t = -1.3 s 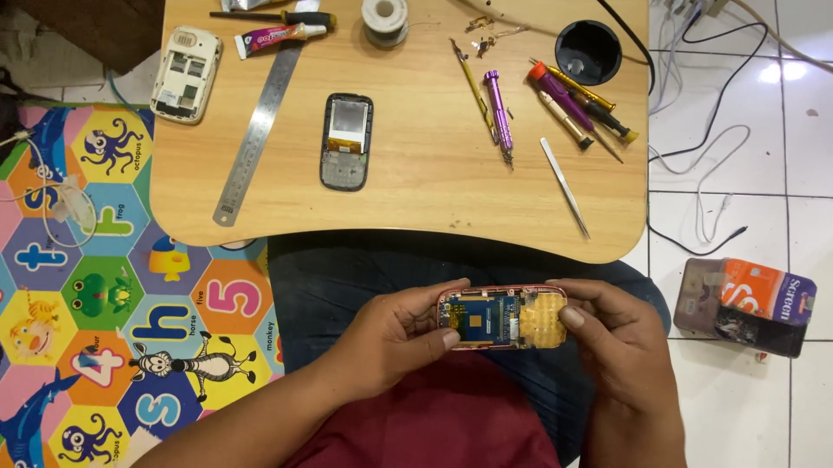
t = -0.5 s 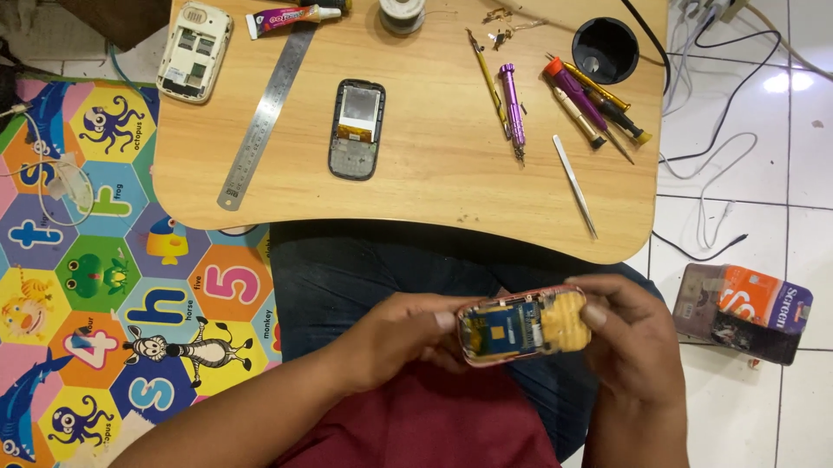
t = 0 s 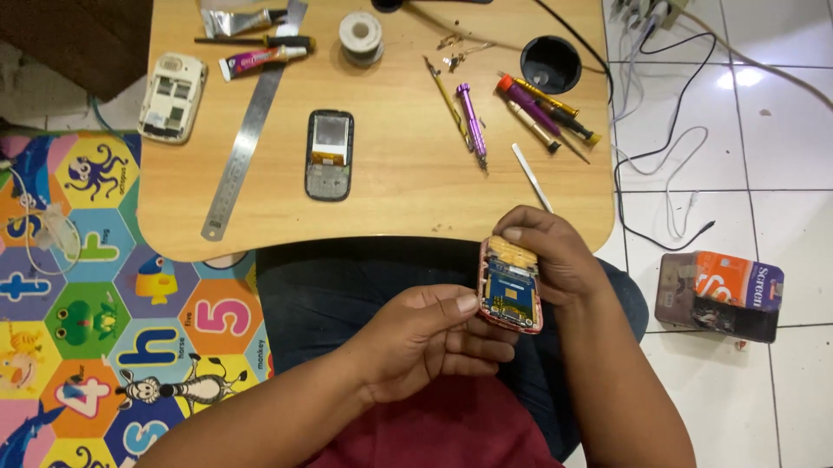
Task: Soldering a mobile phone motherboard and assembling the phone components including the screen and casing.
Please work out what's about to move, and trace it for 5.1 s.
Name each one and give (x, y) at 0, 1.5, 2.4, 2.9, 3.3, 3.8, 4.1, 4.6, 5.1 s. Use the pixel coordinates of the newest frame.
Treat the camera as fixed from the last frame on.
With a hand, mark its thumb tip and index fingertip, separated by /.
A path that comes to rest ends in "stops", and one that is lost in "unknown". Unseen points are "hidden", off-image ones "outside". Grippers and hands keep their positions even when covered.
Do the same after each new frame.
red phone frame with blue and gold motherboard: (512, 285) (497, 309) (503, 311) (505, 311) (501, 310) (502, 312) (506, 311) (501, 299) (479, 330)
left hand: (470, 297)/(501, 308) (438, 324)/(465, 294) (442, 330)/(468, 304) (446, 331)/(471, 305) (441, 328)/(470, 304) (445, 326)/(470, 304) (451, 327)/(479, 304) (456, 301)/(475, 283) (471, 309)/(488, 308)
right hand: (513, 235)/(504, 232) (549, 297)/(552, 270) (548, 309)/(550, 276) (541, 317)/(552, 284) (551, 307)/(550, 275) (546, 305)/(545, 274) (540, 304)/(546, 268) (525, 282)/(534, 250) (500, 338)/(521, 271)

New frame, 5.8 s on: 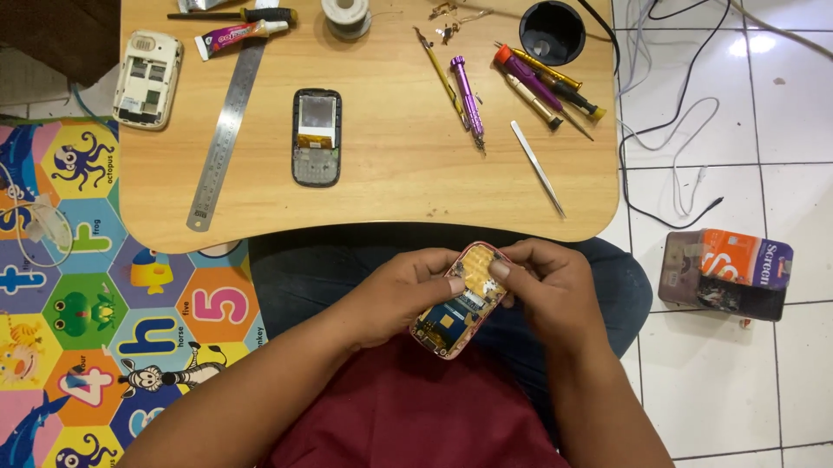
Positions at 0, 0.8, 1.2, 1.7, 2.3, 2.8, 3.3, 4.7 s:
red phone frame with blue and gold motherboard: (461, 300) (451, 274) (456, 279) (452, 283) (384, 260) (398, 274) (404, 278) (422, 305)
left hand: (456, 286)/(480, 275) (437, 272)/(455, 250) (443, 284)/(465, 253) (437, 286)/(454, 256) (367, 262)/(382, 231) (366, 256)/(402, 228) (375, 263)/(410, 235) (423, 284)/(438, 282)
right hand: (499, 269)/(494, 262) (449, 313)/(481, 269) (481, 274)/(485, 272) (489, 254)/(483, 261) (487, 266)/(474, 258) (408, 280)/(412, 215) (426, 286)/(420, 256) (439, 283)/(433, 278)

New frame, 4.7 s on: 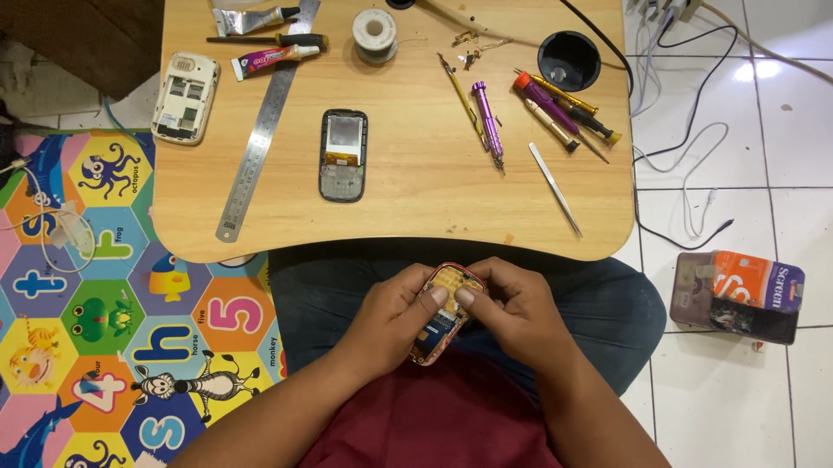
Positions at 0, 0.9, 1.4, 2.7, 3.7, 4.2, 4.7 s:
red phone frame with blue and gold motherboard: (442, 313) (441, 312) (444, 317) (447, 312) (449, 261) (349, 244) (315, 246)
left hand: (444, 292)/(457, 291) (409, 281)/(441, 281) (426, 298)/(445, 299) (430, 302)/(441, 295) (432, 338)/(426, 240) (323, 227)/(368, 199) (253, 221)/(333, 194)
right hand: (459, 292)/(453, 287) (472, 285)/(461, 275) (468, 302)/(461, 288) (469, 304)/(464, 286) (485, 275)/(486, 274) (419, 355)/(418, 351) unknown

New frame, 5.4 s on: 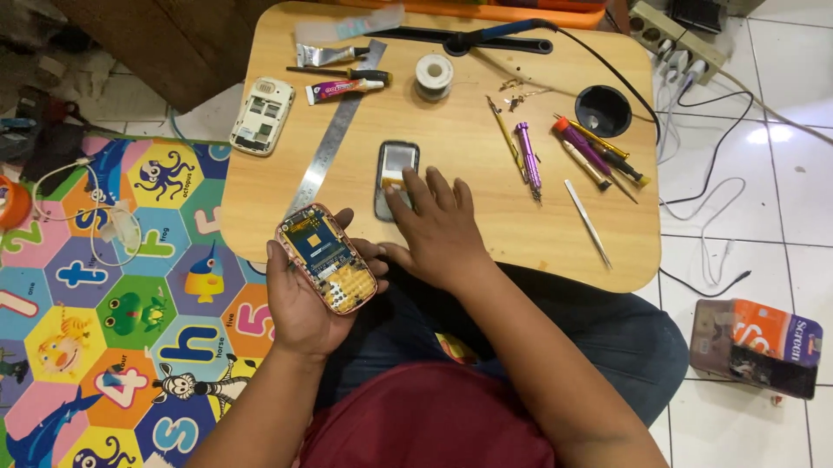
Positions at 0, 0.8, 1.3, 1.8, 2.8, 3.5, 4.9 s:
red phone frame with blue and gold motherboard: (327, 259) (377, 269) (426, 269) (435, 287) (444, 301) (440, 310) (506, 349)
black phone front casing with screen: (396, 179) (468, 243) (493, 259) (460, 276) (453, 294) (452, 307) (512, 335)
left hand: (265, 242)/(345, 210) (325, 242)/(390, 219) (381, 254)/(433, 222) (442, 276)/(457, 241) (443, 282)/(463, 241) (452, 295)/(457, 247) (468, 339)/(480, 314)
right hand: (384, 248)/(393, 193) (477, 261)/(472, 256) (515, 281)/(538, 247) (482, 304)/(493, 277) (455, 335)/(469, 283) (459, 349)/(465, 297) (525, 369)/(533, 332)

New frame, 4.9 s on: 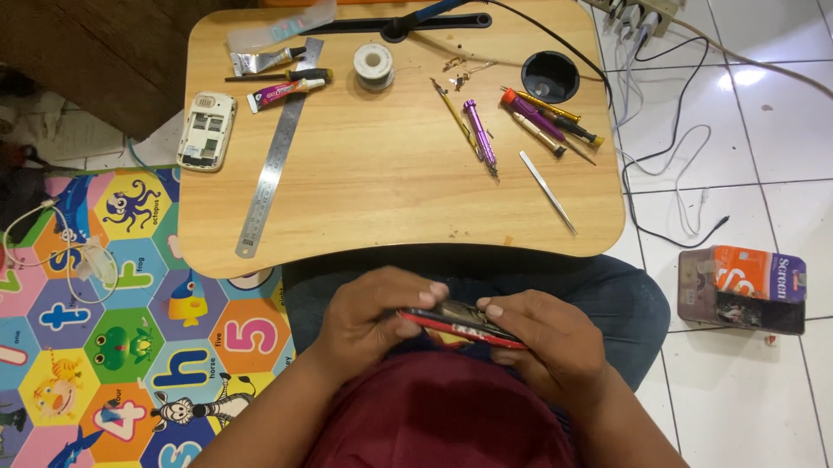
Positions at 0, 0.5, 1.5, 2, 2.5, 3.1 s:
red phone frame with blue and gold motherboard: (461, 330) (417, 260) (458, 318) (454, 330) (464, 344) (471, 361)
black phone front casing with screen: (462, 316) (424, 250) (457, 310) (454, 336) (461, 351) (469, 370)
left hand: (420, 326)/(430, 299) (398, 233)/(401, 188) (415, 321)/(427, 298) (435, 340)/(436, 320) (432, 361)/(433, 342) (430, 370)/(429, 350)
right hand: (484, 348)/(486, 310) (437, 299)/(440, 260) (475, 333)/(473, 306) (473, 343)/(475, 317) (474, 359)/(472, 332) (480, 380)/(492, 348)

